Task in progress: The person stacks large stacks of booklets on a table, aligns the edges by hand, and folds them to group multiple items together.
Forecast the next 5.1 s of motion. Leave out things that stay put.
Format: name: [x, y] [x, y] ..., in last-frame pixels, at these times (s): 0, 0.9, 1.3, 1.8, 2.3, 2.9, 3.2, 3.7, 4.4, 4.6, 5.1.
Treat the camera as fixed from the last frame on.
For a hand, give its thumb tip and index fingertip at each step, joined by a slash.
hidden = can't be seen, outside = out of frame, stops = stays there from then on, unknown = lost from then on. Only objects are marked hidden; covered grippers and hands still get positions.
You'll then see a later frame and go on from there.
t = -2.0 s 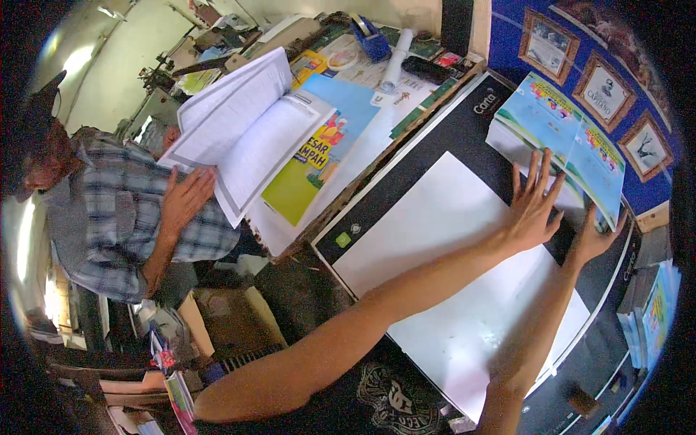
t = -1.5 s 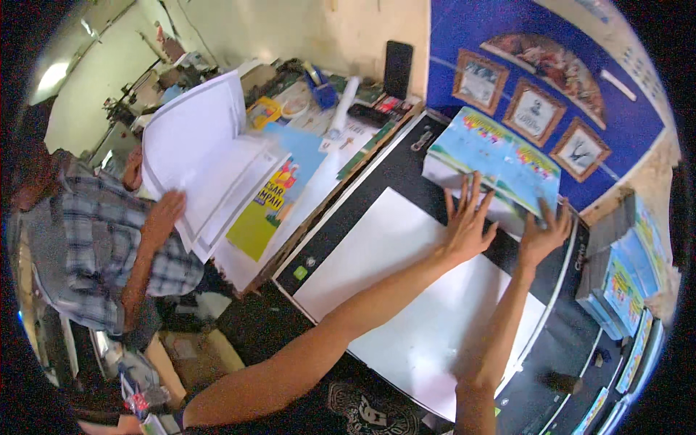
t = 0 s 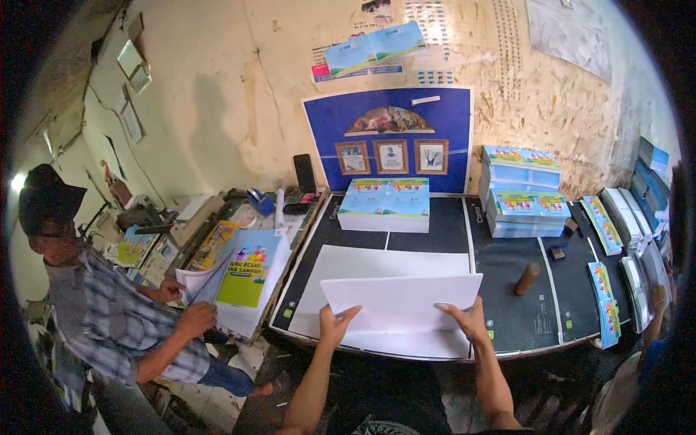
bundle of colorful booklet sheets with white backs: [401, 302] [405, 316] [406, 359] [404, 352] [402, 352] [401, 347] [400, 336] [399, 330] stops
left hand: [357, 307]/[352, 300] [356, 332]/[351, 328] [354, 373]/[349, 369] [340, 390]/[337, 367] [332, 385]/[323, 357] [339, 355]/[350, 342] [345, 348]/[352, 330] [343, 342]/[348, 323] [343, 342]/[342, 321] stops
right hand: [440, 310]/[445, 298] [448, 337]/[453, 336] [454, 379]/[456, 379] [451, 399]/[468, 371] [471, 390]/[481, 358] [471, 371]/[462, 346] [471, 350]/[465, 331] [473, 345]/[461, 324] [472, 351]/[469, 323] [473, 350]/[470, 321] [476, 343]/[468, 321]

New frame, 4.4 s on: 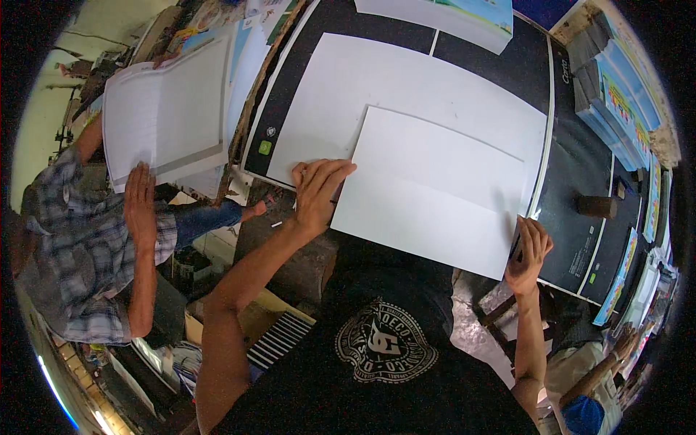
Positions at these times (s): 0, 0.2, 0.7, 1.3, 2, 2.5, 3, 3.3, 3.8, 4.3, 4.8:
bundle of colorful booklet sheets with white backs: [432, 190] [432, 191] [434, 191] [492, 107] [474, 149] [473, 149] [480, 161] [473, 176] [477, 183] [476, 184] [487, 182]
left hand: [350, 193]/[351, 164] [352, 192]/[352, 163] [355, 194]/[351, 162] [396, 76]/[390, 75] [398, 142]/[386, 120] [403, 151]/[387, 120] [407, 159]/[395, 132] [408, 181]/[394, 148] [410, 185]/[395, 153] [411, 187]/[395, 157] [416, 189]/[397, 158]
right hand: [507, 250]/[521, 217] [509, 250]/[523, 216] [516, 247]/[521, 216] [578, 162]/[564, 150] [539, 182]/[551, 176] [530, 188]/[552, 176] [531, 192]/[552, 175] [527, 207]/[547, 183] [533, 211]/[548, 193] [532, 210]/[547, 193] [543, 208]/[563, 191]

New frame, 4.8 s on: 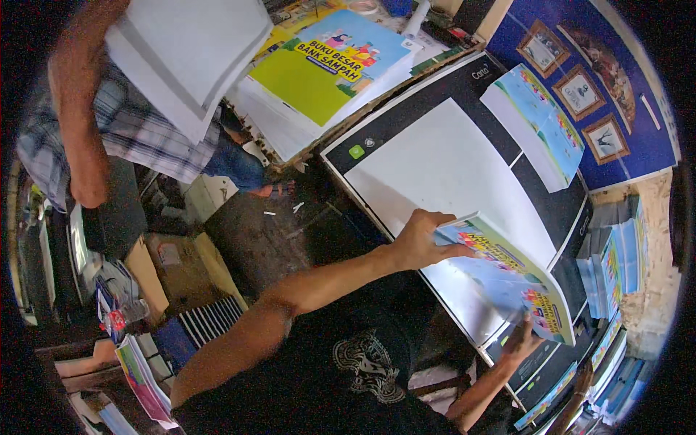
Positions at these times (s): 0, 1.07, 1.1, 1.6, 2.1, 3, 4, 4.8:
bundle of colorful booklet sheets with white backs: [502, 276] [451, 249] [450, 247] [471, 265] [462, 277] [455, 275] stops
left hand: [468, 257]/[466, 228] [379, 184]/[377, 171] [378, 181]/[375, 169] [410, 200]/[412, 178] [411, 230]/[422, 209] [385, 228]/[391, 209] [390, 236]/[396, 211] [381, 230]/[389, 209]
right hand: [525, 314]/[543, 308] [503, 308]/[509, 301] [503, 309]/[508, 301] [506, 318]/[516, 303] [485, 313]/[493, 294] [474, 324]/[487, 307] [474, 321]/[484, 305] [481, 328]/[490, 311]

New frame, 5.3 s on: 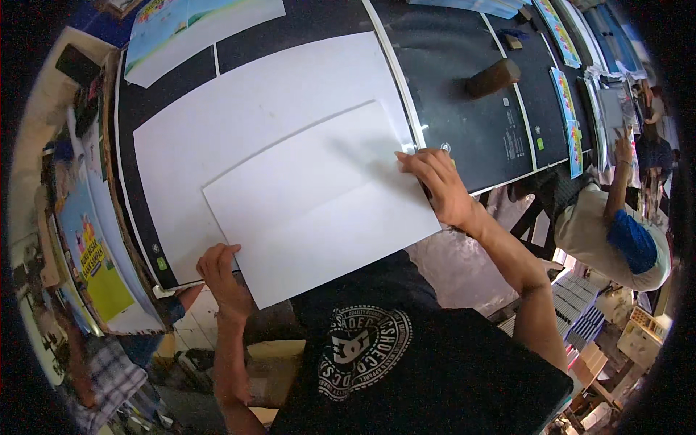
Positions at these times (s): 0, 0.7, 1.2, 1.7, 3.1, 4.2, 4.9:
bundle of colorful booklet sheets with white backs: [321, 203] [320, 203] [317, 204] [322, 201] [318, 202] [305, 168] [292, 170]
left hand: [256, 263]/[235, 247] [255, 262]/[235, 245] [256, 261]/[235, 244] [259, 256]/[242, 240] [246, 256]/[235, 242] [243, 215]/[242, 217] [250, 215]/[241, 225]
right hand: [420, 182]/[400, 153] [419, 189]/[399, 170] [416, 188]/[399, 168] [416, 191]/[406, 165] [408, 178]/[397, 134] [249, 243]/[218, 159] [231, 185]/[243, 127]

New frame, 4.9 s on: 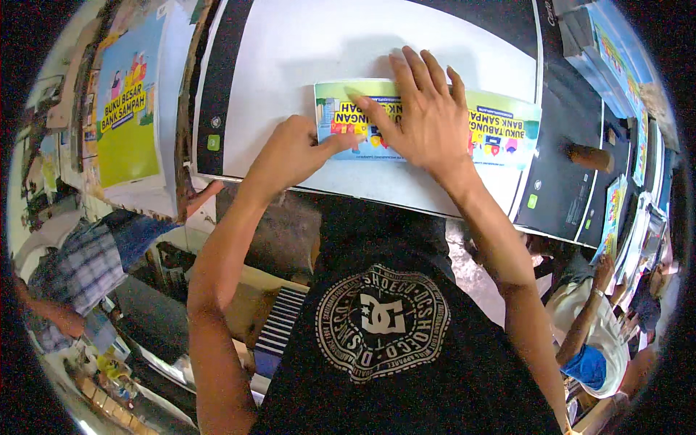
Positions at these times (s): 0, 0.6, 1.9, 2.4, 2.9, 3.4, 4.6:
bundle of colorful booklet sheets with white backs: [426, 126] [427, 128] [430, 118] [424, 117] stops
right hand: [361, 104]/[402, 58] [364, 100]/[399, 60] [368, 95]/[404, 81] [392, 95]/[410, 75] [388, 97]/[408, 75] [383, 101]/[404, 78] [425, 108]/[427, 64]

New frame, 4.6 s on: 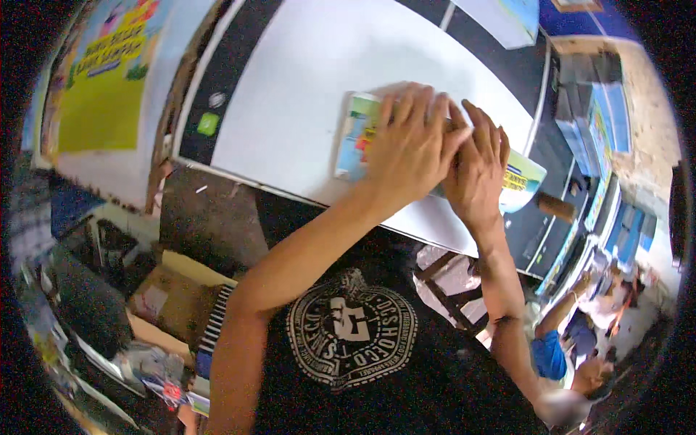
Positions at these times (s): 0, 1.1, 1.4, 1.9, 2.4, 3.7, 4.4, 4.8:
bundle of colorful booklet sheets with white backs: [444, 152] [439, 165] [438, 166] [440, 161] [419, 149] [440, 159] [444, 160] [420, 150]
left hand: [467, 135]/[447, 96] [440, 133]/[434, 117] [438, 139]/[436, 113] [428, 197]/[441, 137] [406, 185]/[428, 135] [417, 194]/[437, 132] [424, 184]/[436, 133] [409, 176]/[432, 135]
right hand: [445, 146]/[461, 107] [454, 143]/[460, 126] [454, 143]/[461, 127] [458, 141]/[467, 124] [517, 286]/[594, 201] [452, 153]/[460, 142] [451, 149]/[467, 129] [484, 294]/[557, 218]

